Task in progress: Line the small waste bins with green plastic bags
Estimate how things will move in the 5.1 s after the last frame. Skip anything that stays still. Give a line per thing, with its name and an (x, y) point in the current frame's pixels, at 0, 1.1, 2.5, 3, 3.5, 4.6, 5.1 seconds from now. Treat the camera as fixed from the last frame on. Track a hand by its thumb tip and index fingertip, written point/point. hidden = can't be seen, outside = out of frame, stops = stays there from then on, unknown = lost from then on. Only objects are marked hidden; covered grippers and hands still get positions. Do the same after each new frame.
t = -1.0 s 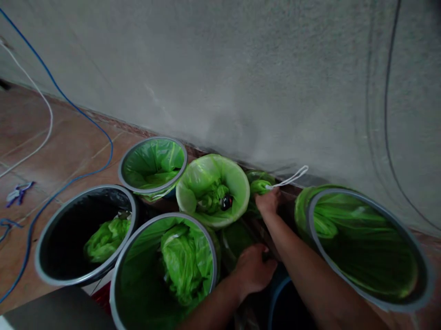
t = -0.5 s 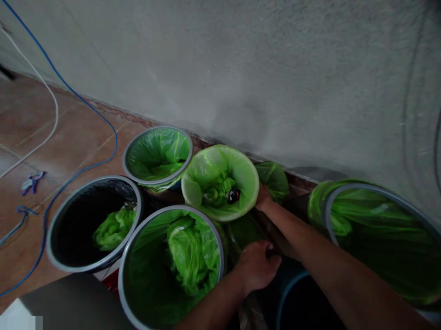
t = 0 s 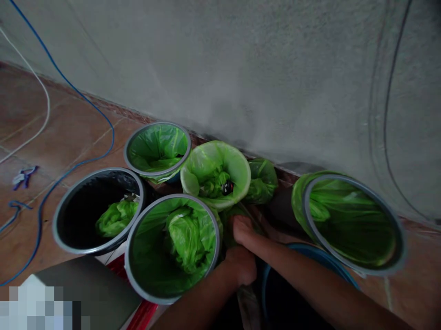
green plastic bin liner: (238, 223) (328, 222) hidden hidden outside hidden hidden
left hand: (253, 273)/(251, 267) (243, 235)/(246, 226) unknown
right hand: (236, 226)/(234, 230) (401, 206)/(378, 200) unknown

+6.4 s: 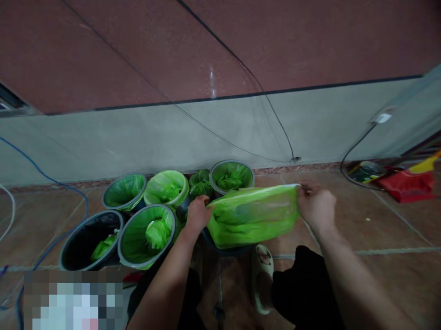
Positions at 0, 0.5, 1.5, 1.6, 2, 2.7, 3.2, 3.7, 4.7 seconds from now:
green plastic bin liner: (253, 215) (245, 232) (235, 234) (236, 237) (233, 244) (221, 237) (219, 238) (221, 230) (223, 234)
left hand: (211, 207)/(210, 200) (211, 204)/(213, 204) (198, 205)/(201, 205) (198, 204)/(203, 204) (204, 206)/(209, 204) (201, 206)/(202, 202) (212, 207)/(215, 202) (215, 200)/(215, 205) (213, 200)/(213, 199)
right hand: (300, 188)/(295, 185) (267, 214)/(267, 202) (250, 212)/(251, 213) unknown

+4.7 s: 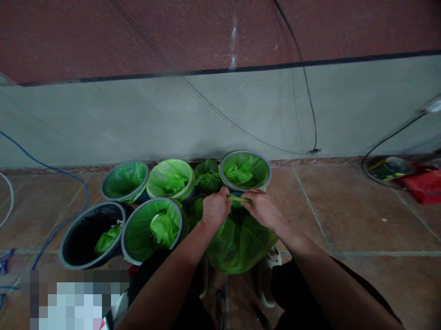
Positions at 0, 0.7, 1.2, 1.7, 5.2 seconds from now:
green plastic bin liner: (239, 239) (245, 226) (248, 231) (247, 230) (240, 222)
left hand: (228, 199)/(227, 197) (216, 202)/(220, 197) (247, 213)/(239, 207) (230, 205)/(230, 205) (213, 221)/(209, 222)
right hand: (243, 203)/(240, 199) (269, 205)/(271, 206) (250, 202)/(248, 204) (244, 208)/(242, 193) (270, 221)/(268, 224)

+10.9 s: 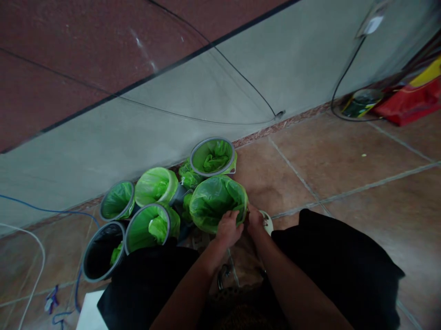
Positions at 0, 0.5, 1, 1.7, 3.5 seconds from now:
green plastic bin liner: (218, 204) (218, 203) (217, 204) (218, 205) (224, 212)
left hand: (242, 225)/(240, 212) (244, 218)/(246, 210) (248, 224)/(250, 215) (221, 213)/(220, 209) (208, 199)/(209, 199)

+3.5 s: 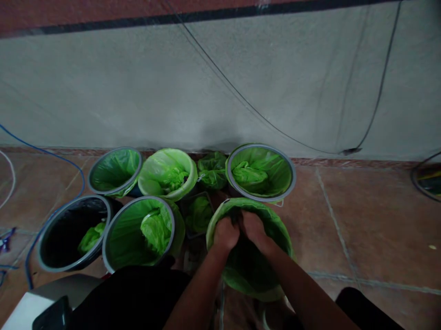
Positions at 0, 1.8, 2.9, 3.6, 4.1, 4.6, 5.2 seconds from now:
green plastic bin liner: (249, 249) (247, 236) (251, 239) stops
left hand: (234, 222)/(233, 221) (255, 293)/(244, 282) (255, 292)/(258, 277) (264, 310)/(262, 304) (280, 273)/(279, 250) (291, 287)/(289, 291) (271, 284)/(272, 271)
right hand: (240, 216)/(237, 216) (266, 269)/(264, 270) (314, 251)/(305, 243) (290, 249)/(290, 261) (292, 268)/(284, 263) (295, 265)/(288, 263) (289, 260)/(282, 256)

